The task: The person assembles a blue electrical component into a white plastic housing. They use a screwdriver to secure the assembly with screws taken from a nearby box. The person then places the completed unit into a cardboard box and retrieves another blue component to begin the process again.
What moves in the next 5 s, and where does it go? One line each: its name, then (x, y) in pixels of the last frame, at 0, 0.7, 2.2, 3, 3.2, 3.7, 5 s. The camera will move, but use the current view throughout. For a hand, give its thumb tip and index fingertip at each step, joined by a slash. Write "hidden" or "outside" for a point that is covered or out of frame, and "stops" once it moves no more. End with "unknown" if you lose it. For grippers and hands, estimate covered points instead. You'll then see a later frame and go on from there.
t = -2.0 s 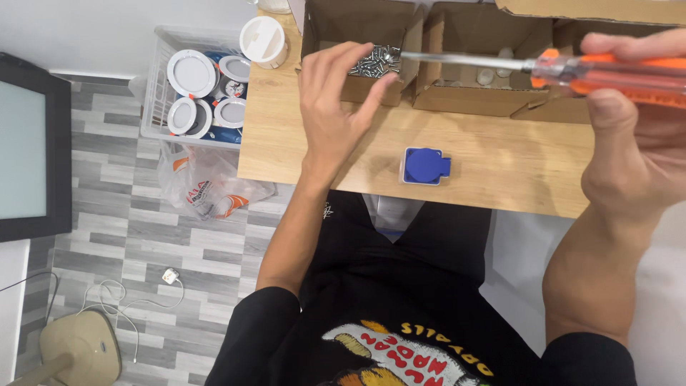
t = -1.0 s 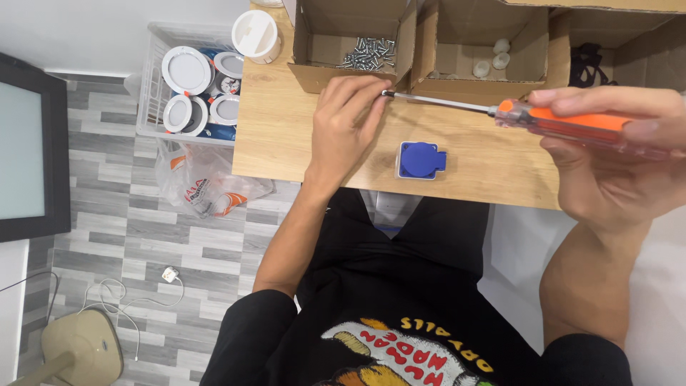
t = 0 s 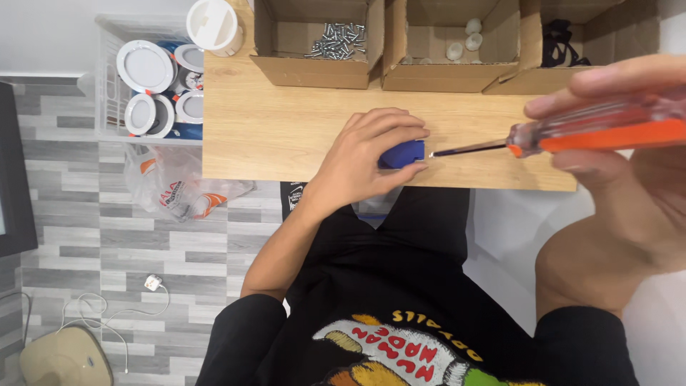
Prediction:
orange-handled screwdriver: (536, 138) (508, 126) (504, 110) (506, 132) (502, 135) (512, 129) (510, 126)
left hand: (426, 169)/(428, 140) (440, 177)/(418, 135) (431, 180)/(421, 136) stops
right hand: (555, 148)/(579, 91) (496, 139)/(596, 77) (483, 144)/(565, 49) (517, 145)/(494, 101) (504, 164)/(531, 84) (445, 124)/(541, 70) (469, 131)/(543, 58)

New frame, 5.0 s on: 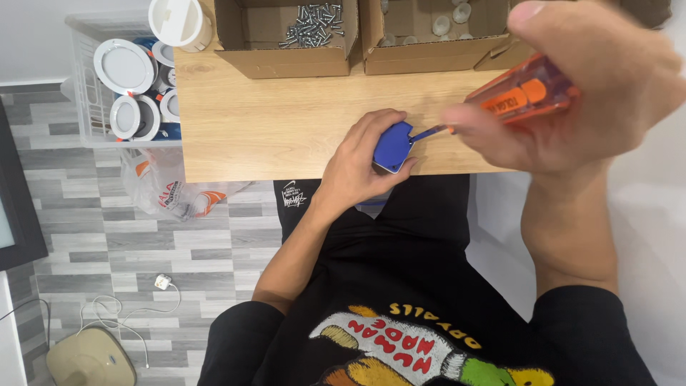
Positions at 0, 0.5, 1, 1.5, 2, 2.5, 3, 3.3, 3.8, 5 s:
orange-handled screwdriver: (493, 107) (482, 122) (481, 116) (478, 139) (475, 126) (476, 113) (469, 116) (471, 119) (472, 116) outside
right hand: (447, 116)/(528, 25) (477, 158)/(480, 72) (399, 132)/(498, 52) (490, 156)/(472, 111) (414, 146)/(481, 76) (474, 129)/(493, 54) (471, 137)/(493, 68) (457, 149)/(508, 70) (454, 133)/(542, 58) outside

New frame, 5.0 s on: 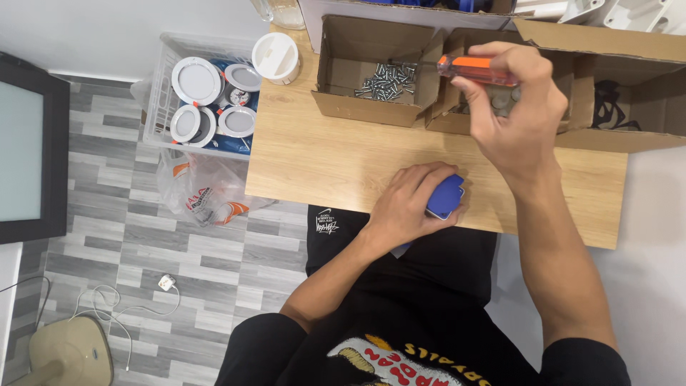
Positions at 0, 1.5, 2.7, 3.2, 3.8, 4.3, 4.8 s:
orange-handled screwdriver: (456, 66) (560, 205) (558, 217) (583, 240) (573, 217) (560, 205) (571, 205)
small silver screw: hidden (406, 164) (414, 183) (458, 210) (466, 213) (473, 213) (475, 212)
left hand: (465, 208)/(455, 178) (417, 179)/(412, 159) (417, 191)/(420, 180) (457, 220)/(458, 206) (456, 220)/(458, 193) (458, 222)/(454, 193) (462, 221)/(455, 193)
right hand: (461, 78)/(499, 72) (598, 233)/(676, 240) (586, 245)/(630, 228) (656, 270)/(637, 215) (586, 230)/(609, 205) (563, 221)/(664, 185) (525, 189)/(651, 163)

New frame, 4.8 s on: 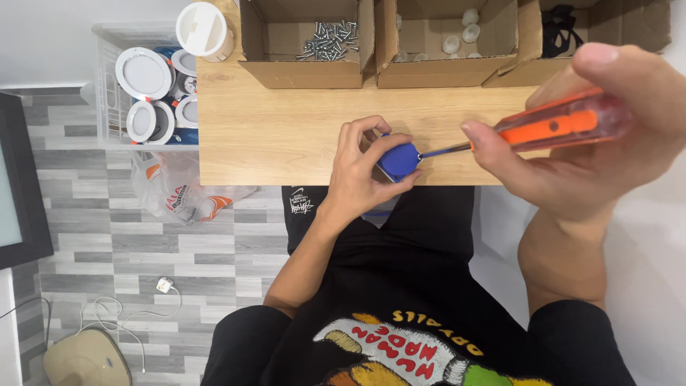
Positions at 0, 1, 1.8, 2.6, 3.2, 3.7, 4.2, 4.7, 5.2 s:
orange-handled screwdriver: (514, 132) (512, 124) (501, 141) (514, 156) (502, 136) (505, 137) (491, 126) (496, 134) (492, 145)
right hand: (469, 123)/(589, 66) (469, 123)/(577, 42) (504, 166)/(555, 87) (483, 133)/(562, 93) (469, 152)/(562, 73) (473, 128)/(556, 69) (475, 156)/(555, 60) (438, 121)/(533, 63) (503, 163)/(501, 111)

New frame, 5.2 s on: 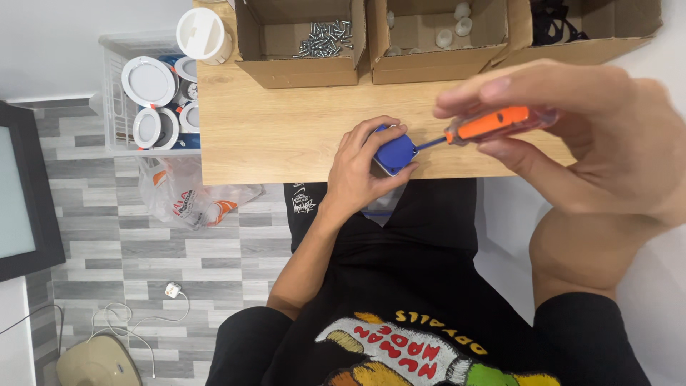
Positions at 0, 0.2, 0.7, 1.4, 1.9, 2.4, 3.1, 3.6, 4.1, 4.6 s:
orange-handled screwdriver: (477, 128) (480, 121) (474, 121) (464, 127) (469, 118) (468, 129) (458, 153) (463, 135) (477, 45) (355, 17)
small silver screw: (415, 149) (416, 148) (415, 152) (413, 158) (414, 170) (421, 180) (420, 159) (399, 140) (392, 128) (400, 134)
left hand: (419, 170)/(405, 135) (420, 170)/(406, 135) (418, 170)/(402, 143) (418, 168)/(403, 135) (420, 173)/(404, 140) (419, 172)/(404, 141) (418, 170)/(406, 142) (415, 173)/(402, 139) (419, 168)/(394, 127) (418, 163)/(400, 117)
right hand: (490, 147)/(484, 91) (460, 156)/(502, 72) (390, 149)/(496, 66) (454, 147)/(468, 76) (421, 97)/(479, 58) (423, 139)/(465, 68) (460, 165)/(450, 137) (480, 166)/(506, 113) (521, 55)/(552, 32) (377, 33)/(397, 13)

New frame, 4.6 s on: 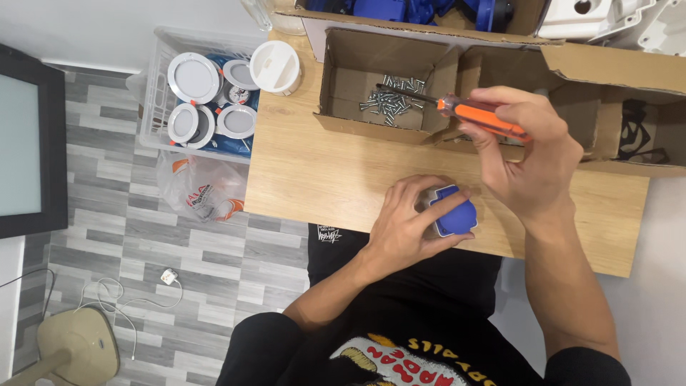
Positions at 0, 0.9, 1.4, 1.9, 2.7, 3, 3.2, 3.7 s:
orange-handled screwdriver: (456, 108) (561, 167) (574, 243) (562, 252) (535, 275) (480, 280) (432, 279) (377, 277)
small silver screw: (460, 209) (474, 225) stops
small silver screw: hidden (428, 115) (421, 182) (429, 202) (413, 244) (408, 288) (400, 284) hidden
left hand: (474, 241)/(469, 199) (460, 244)/(445, 187) (436, 206)/(428, 178) (439, 212)/(437, 202) (410, 249)/(413, 237) (408, 295)/(411, 268) (409, 310)/(410, 262) (391, 293)/(381, 256)
right hand: (473, 125)/(505, 121) (593, 195)/(673, 201) (619, 278)/(678, 284) (594, 278)/(652, 287) (547, 304)/(656, 290) (472, 299)/(513, 257) (419, 291)/(427, 259) (401, 294)/(414, 254)

